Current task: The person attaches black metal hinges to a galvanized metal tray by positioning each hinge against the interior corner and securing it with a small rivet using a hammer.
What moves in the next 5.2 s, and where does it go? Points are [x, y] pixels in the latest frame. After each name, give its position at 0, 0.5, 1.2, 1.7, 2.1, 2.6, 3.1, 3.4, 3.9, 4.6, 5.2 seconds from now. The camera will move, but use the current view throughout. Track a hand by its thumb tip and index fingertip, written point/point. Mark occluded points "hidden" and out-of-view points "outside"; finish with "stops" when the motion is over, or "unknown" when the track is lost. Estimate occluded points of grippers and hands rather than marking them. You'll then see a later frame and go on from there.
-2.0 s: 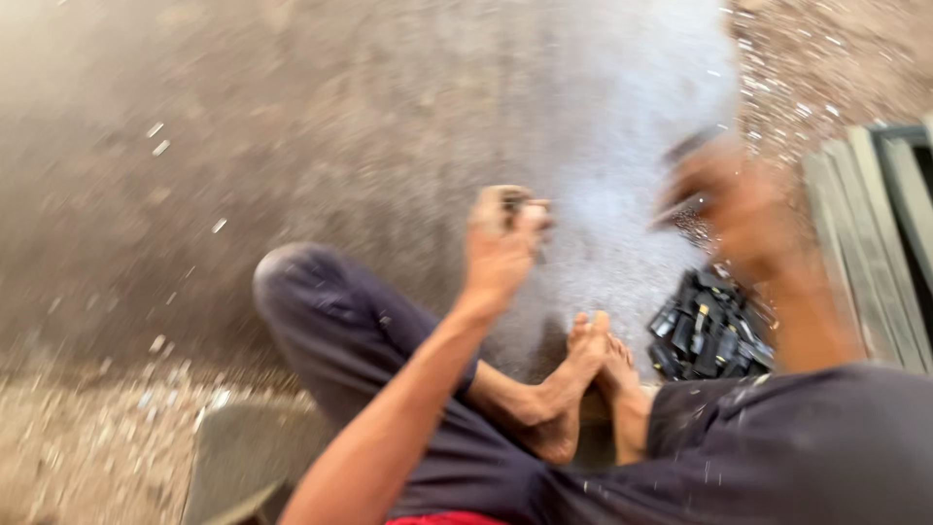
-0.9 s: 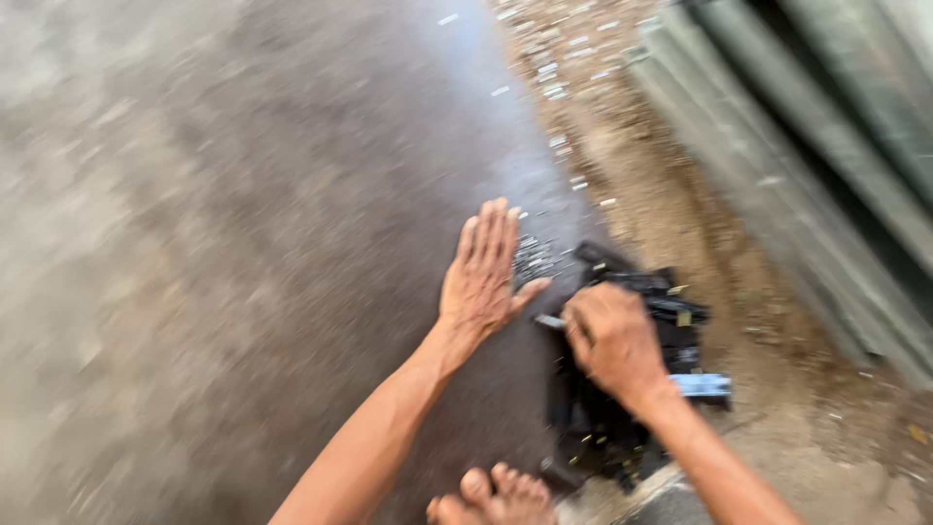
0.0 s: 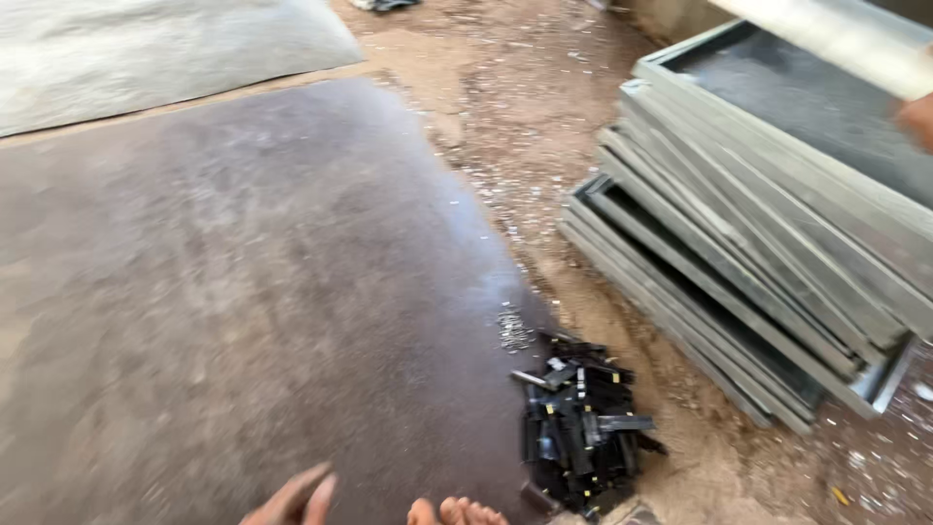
galvanized metal tray: [845, 36] [326, 364] [241, 408] [273, 414] [258, 453] stops
black hinge with brass pin: hidden hidden hidden hidden hidden hidden hidden hidden [529, 365] [372, 333] [377, 328]
left hand: [333, 478]/[322, 459] [256, 486]/[265, 484] [377, 465]/[355, 462] [392, 510]/[378, 502] [425, 478]/[422, 464] [559, 490]/[559, 488] [538, 450]/[530, 444] [551, 460]/[543, 450] [518, 382]/[517, 369] [370, 349]/[368, 329] [375, 343]/[369, 332]
right hand: [730, 180]/[747, 162] [401, 416]/[410, 417] [507, 401]/[505, 383] [553, 375]/[552, 360] outside/[655, 522] outside [602, 499]/[600, 480] [571, 409]/[571, 393] [526, 332]/[529, 320] [445, 320]/[449, 316] [395, 339]/[407, 336]

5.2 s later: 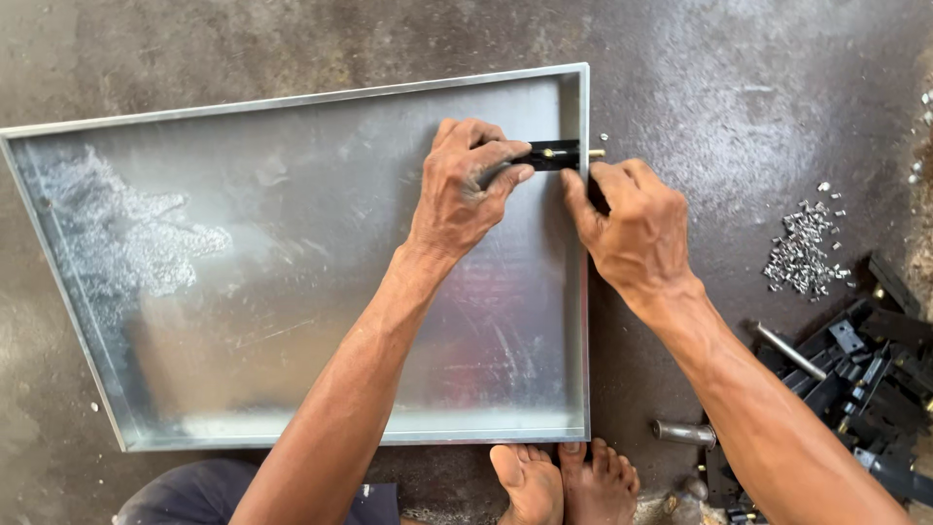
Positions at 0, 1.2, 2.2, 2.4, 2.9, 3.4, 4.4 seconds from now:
wooden-handled hammer: hidden [736, 491] [668, 225] [794, 244] outside [707, 300] [738, 232]
black hinge with brass pin: [548, 155] [558, 188] [546, 183] [570, 177] stops
thin silver punch: [790, 351] [790, 351] [790, 351] [790, 351] [797, 373] [566, 95] [589, 132]
left hand: [530, 171]/[526, 146] [559, 182]/[542, 171] [554, 184]/[543, 170] [577, 241]/[587, 216] [744, 357]/[761, 348] [584, 111]/[585, 92] [583, 139]/[592, 112]
right hand: [570, 179]/[593, 178] [725, 510]/[754, 515] [669, 300]/[676, 331] [772, 322]/[766, 360] outside/[888, 439] [711, 376]/[707, 409] [760, 331]/[744, 353]

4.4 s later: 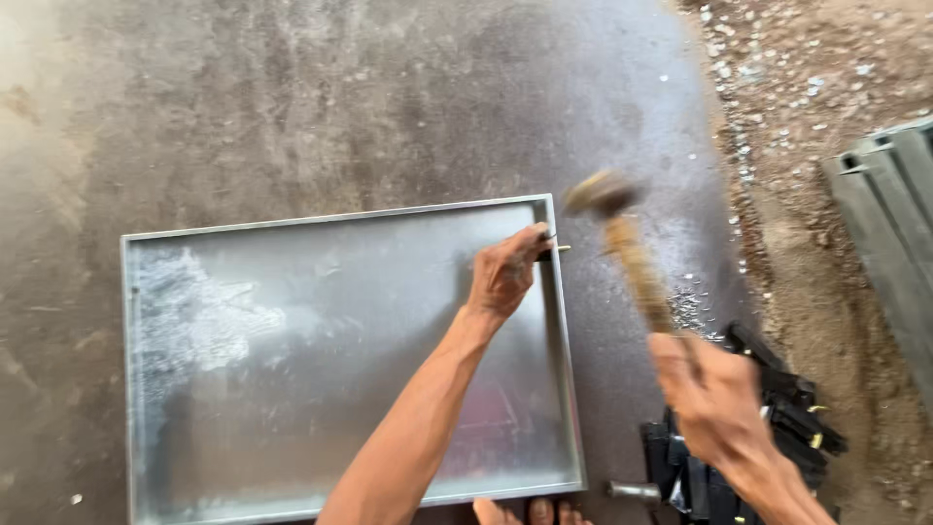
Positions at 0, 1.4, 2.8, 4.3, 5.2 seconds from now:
galvanized metal tray: [347, 362] [347, 362] [347, 362] [388, 351] [368, 339]
wooden-handled hammer: [639, 277] [655, 330] [689, 463] [689, 463] [593, 307]
black hinge with brass pin: [542, 251] [542, 251] [541, 238] [544, 227] [544, 227]
thin silver punch: [539, 233] [722, 297] stops
thick dark steel rivet setter: [634, 491] [545, 202] [743, 371] [731, 342] [731, 342]
left hand: [536, 237]/[540, 219] [546, 215]/[551, 189] [540, 242]/[536, 229] [484, 486]/[470, 488] [532, 221]/[507, 158]
right hand: [668, 339]/[668, 369] [680, 386]/[674, 407] [714, 356]/[726, 350] [674, 439]/[709, 412] [622, 372]/[622, 398]

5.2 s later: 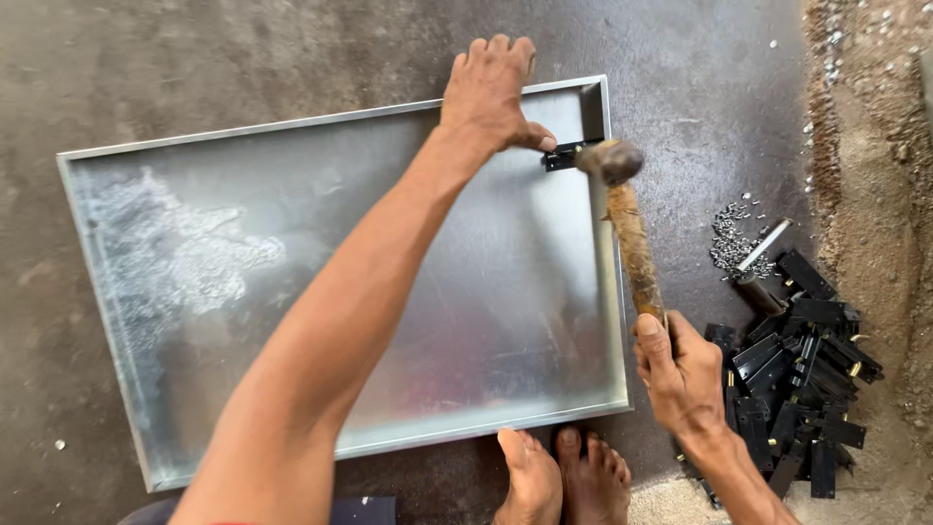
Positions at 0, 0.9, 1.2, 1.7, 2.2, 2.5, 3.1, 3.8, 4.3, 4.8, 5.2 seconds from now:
wooden-handled hammer: [636, 255] [619, 256] [672, 231] [667, 246] [704, 242] [744, 198] [614, 247] [692, 240] [693, 245] [694, 197] [651, 199]
left hand: [552, 144]/[527, 60] [556, 158]/[524, 88] [556, 160]/[522, 95] [561, 160]/[528, 90] [555, 157]/[532, 69] [555, 156]/[531, 65] [555, 155]/[530, 61] [561, 159]/[554, 127] [559, 153]/[557, 143] [545, 163]/[548, 120] [542, 165]/[539, 119]
right hand: [647, 323]/[638, 348] [644, 324]/[642, 361] [674, 327]/[662, 361] [675, 338]/[663, 370] [663, 327]/[654, 355] [713, 316]/[683, 330] [663, 313]/[647, 347] [705, 276]/[679, 310] [703, 263]/[670, 307] [712, 240]/[687, 290] [689, 227]/[681, 281]

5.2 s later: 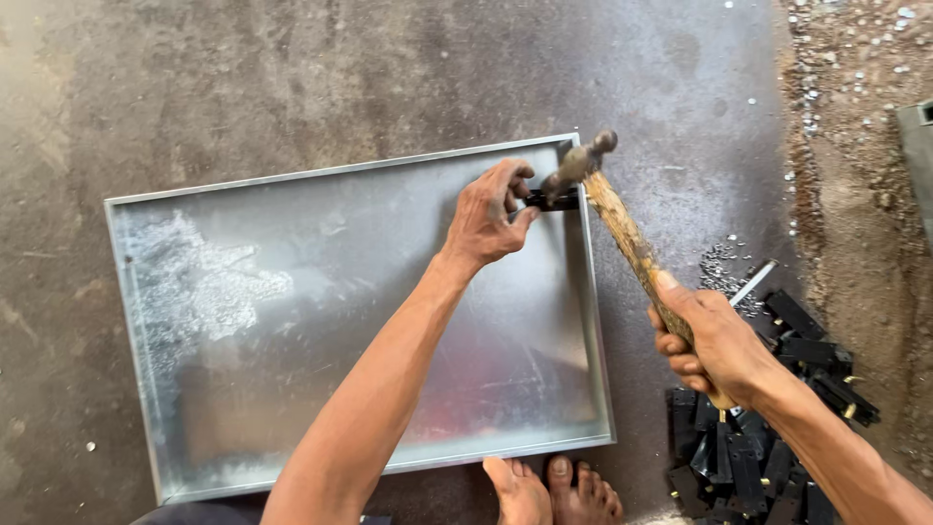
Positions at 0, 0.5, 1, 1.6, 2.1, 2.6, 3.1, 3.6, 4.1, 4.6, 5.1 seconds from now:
galvanized metal tray: [364, 321] [364, 321] [364, 321] [373, 306] [355, 301] [654, 207] [123, 347] [332, 281] [307, 255] stops
wooden-handled hammer: [631, 248] [679, 254] [690, 263] [682, 289] [641, 325] [673, 322] stops
black hinge with brass pin: [551, 200] [557, 195] [555, 198] [577, 208] [540, 187] [276, 303] outside [145, 386] stops
black hinge with brass pin: hidden hidden hidden hidden hidden hidden hidden [803, 318] [688, 407] [495, 311] [493, 290]
left hand: [535, 213]/[530, 173] [553, 199]/[537, 183] [539, 195]/[541, 186] [568, 185]/[550, 180] [439, 445]/[422, 421] unknown
right hand: [670, 274]/[665, 326] [702, 282]/[677, 324] [711, 311]/[699, 355] [696, 346]/[695, 380] [666, 403]/[683, 381] [609, 340]/[617, 296] [339, 465]/[318, 460] [769, 295]/[790, 269] [686, 369]/[681, 369] [708, 260]/[717, 254] [665, 251]/[674, 254]

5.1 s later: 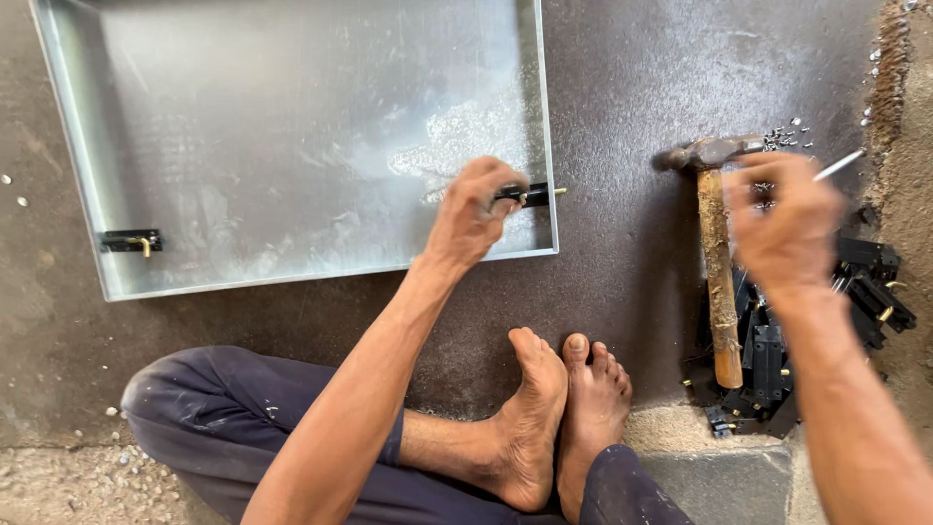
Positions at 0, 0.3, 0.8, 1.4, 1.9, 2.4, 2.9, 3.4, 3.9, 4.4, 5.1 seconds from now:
wooden-handled hammer: [717, 260] [717, 260] [717, 260] [727, 244] [618, 265] [615, 242] [680, 368] [700, 321] [846, 259] [727, 272] [721, 381]
black hinge with brass pin: [522, 195] [529, 191] [539, 189] [549, 194] [539, 203] [538, 202] [585, 211] stops
thin silver punch: [837, 166] [837, 166] [837, 166] [837, 166] [837, 166] [837, 166] [700, 135] [568, 105] [585, 179] [576, 189] [682, 391]
thick dark steel rivet setter: [802, 239] [802, 239] [802, 239] [802, 239] [802, 239] [802, 239] [802, 239] [802, 239] [802, 239] [802, 239] [839, 224]
left hand: [520, 202]/[528, 189] [519, 205]/[517, 184] [530, 203]/[527, 184] [554, 203]/[534, 190] [544, 207]/[531, 198] [539, 207]/[530, 200] [830, 184]/[836, 180] [591, 116]/[600, 95] [583, 192]/[593, 168] [570, 204]/[586, 185] [808, 226]/[833, 220]
right hand: [731, 177]/[740, 181] [586, 175]/[601, 133] [564, 205]/[576, 204] [709, 301]/[755, 298] [633, 327]/[624, 349] [640, 307]/[632, 337] [688, 426]/[665, 453] [712, 388]/[690, 420] [815, 388]/[764, 401] [713, 364]/[696, 374] [727, 446]/[704, 465]

